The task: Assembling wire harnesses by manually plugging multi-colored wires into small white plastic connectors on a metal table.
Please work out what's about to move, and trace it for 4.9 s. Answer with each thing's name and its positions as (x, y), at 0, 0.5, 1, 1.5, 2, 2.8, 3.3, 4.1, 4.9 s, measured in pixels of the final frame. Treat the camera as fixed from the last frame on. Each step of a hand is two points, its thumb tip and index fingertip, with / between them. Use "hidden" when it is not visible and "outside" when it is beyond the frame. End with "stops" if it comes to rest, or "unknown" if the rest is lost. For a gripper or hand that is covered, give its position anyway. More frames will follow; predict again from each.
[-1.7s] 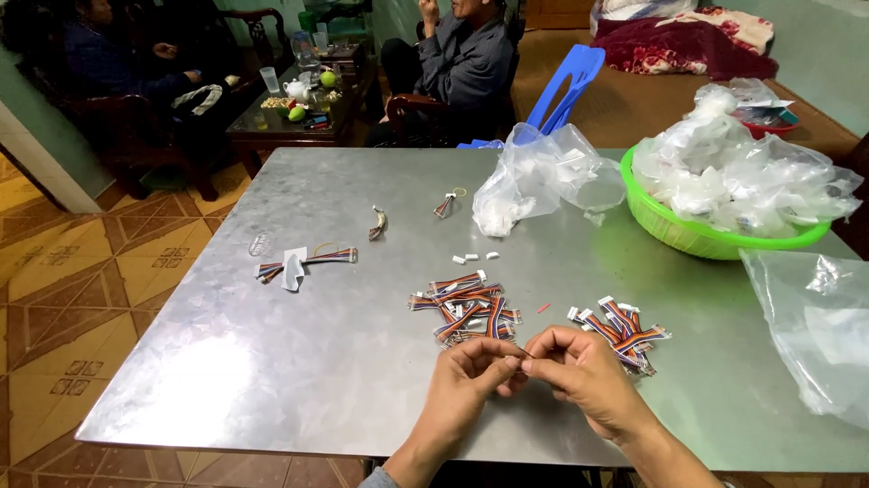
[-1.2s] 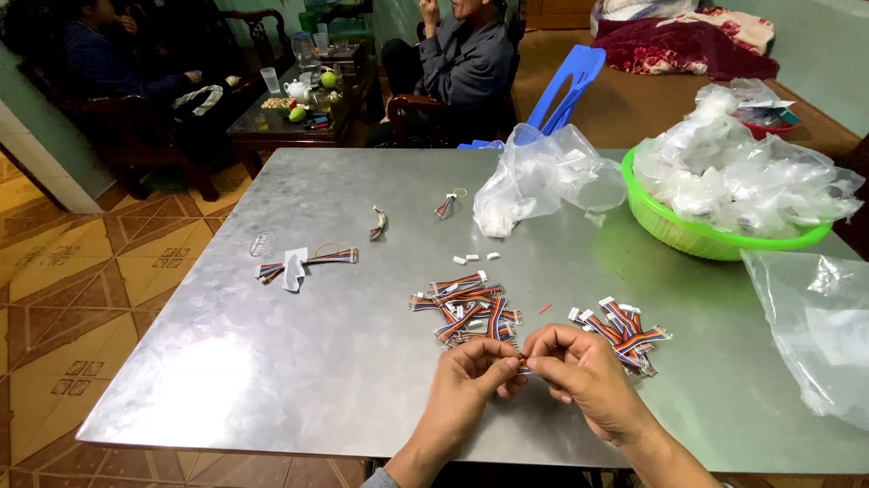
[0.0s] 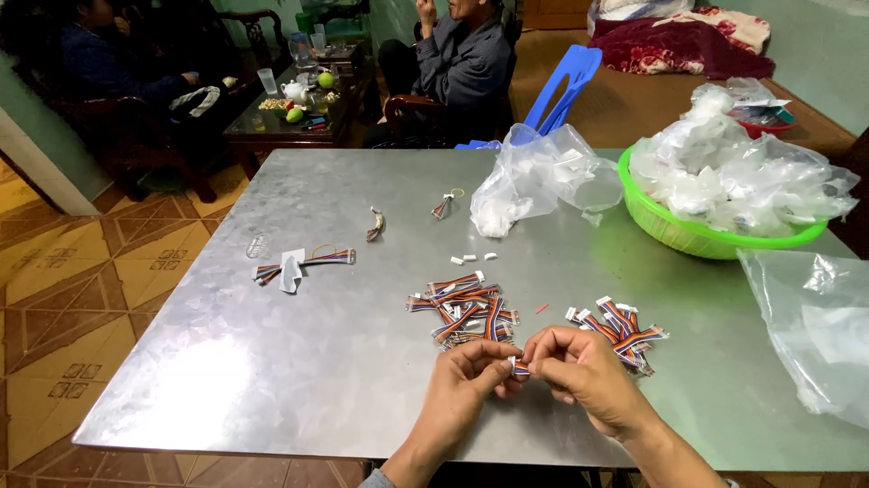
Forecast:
multi-colored wire harness with white connector: (521, 367) (518, 363) (489, 359) (559, 315) hidden hidden hidden hidden hidden
multi-colored ribbon wire: hidden hidden hidden hidden hidden hidden hidden (495, 336) (542, 317)
left hand: (512, 363)/(522, 356) (507, 361)/(519, 354) (479, 362)/(484, 352) (455, 372)/(457, 368) (438, 354)/(440, 326) (492, 365)/(485, 363) (490, 360)/(481, 368) (481, 349)/(477, 349) (503, 360)/(505, 346)
right hand: (531, 369)/(538, 375) (521, 362)/(529, 367) (491, 366)/(503, 373) (561, 317)/(563, 325) (504, 321)/(493, 308) (523, 313)/(509, 306) (497, 284)/(475, 270) (507, 349)/(499, 337) (541, 342)/(543, 342)

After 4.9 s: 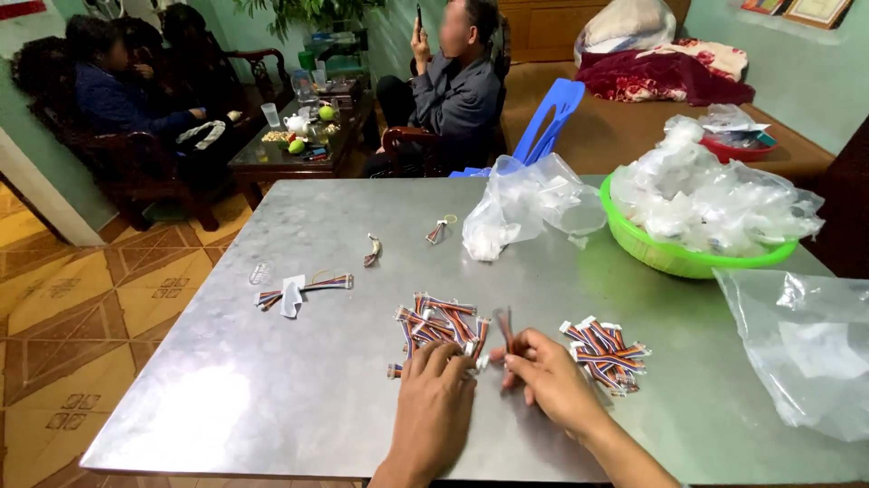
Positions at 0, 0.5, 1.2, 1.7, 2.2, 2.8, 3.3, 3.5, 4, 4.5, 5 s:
multi-colored ribbon wire: (506, 336) (506, 356) (501, 364) (507, 369) (494, 419) (494, 410) (504, 366) (508, 371) (520, 390) (520, 389) (503, 366)
left hand: (470, 380)/(471, 366) (494, 389)/(492, 394) (499, 393)/(497, 398) (501, 404)/(501, 410) (487, 386)/(484, 393) (493, 390)/(486, 392) (506, 401)/(499, 420) (513, 406)/(505, 419) (527, 421)/(518, 432) (527, 422)/(521, 432) (510, 402)/(507, 410)
right hand: (508, 361)/(509, 360) (495, 380)/(493, 380) (491, 387)/(494, 394) (497, 380)/(520, 399) (481, 408)/(500, 420) (484, 391)/(504, 411) (491, 385)/(510, 402) (495, 381)/(519, 397) (513, 367)/(531, 379) (514, 364)/(526, 376) (497, 385)/(513, 400)

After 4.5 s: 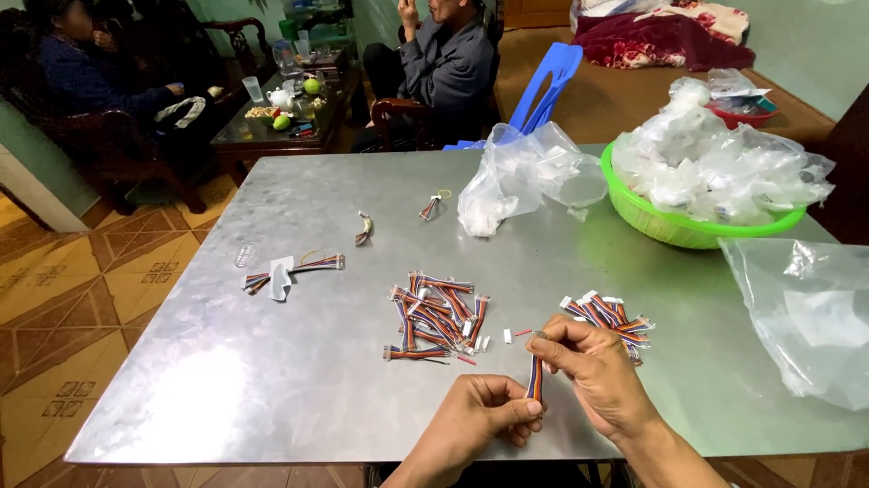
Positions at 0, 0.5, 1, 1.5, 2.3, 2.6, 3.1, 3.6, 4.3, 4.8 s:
multi-colored ribbon wire: (536, 371) (518, 347) (515, 346) (550, 343) (545, 339) (539, 355) (535, 358) (532, 358) (524, 356) (525, 354)
small white plastic connector: (485, 343) (485, 343) (485, 343) (485, 343) (479, 344) (491, 354) (497, 358) (499, 357) (499, 362) (507, 364)
left hand: (543, 405)/(537, 415) (526, 384)/(522, 392) (506, 364)/(514, 376) (502, 376)/(488, 329) (489, 371)/(488, 367) (495, 357)/(494, 349) (499, 362)/(503, 344) (500, 364)/(503, 346) (494, 372)/(503, 354) (503, 362)/(502, 365)
right hand: (531, 345)/(543, 358) (512, 367)/(529, 382) (518, 356)/(539, 375) (543, 333)/(539, 329) (529, 354)/(533, 354) (521, 361)/(526, 359) (517, 366)/(518, 370) (517, 369)/(524, 376) (514, 371)/(521, 373) (515, 371)/(519, 369)

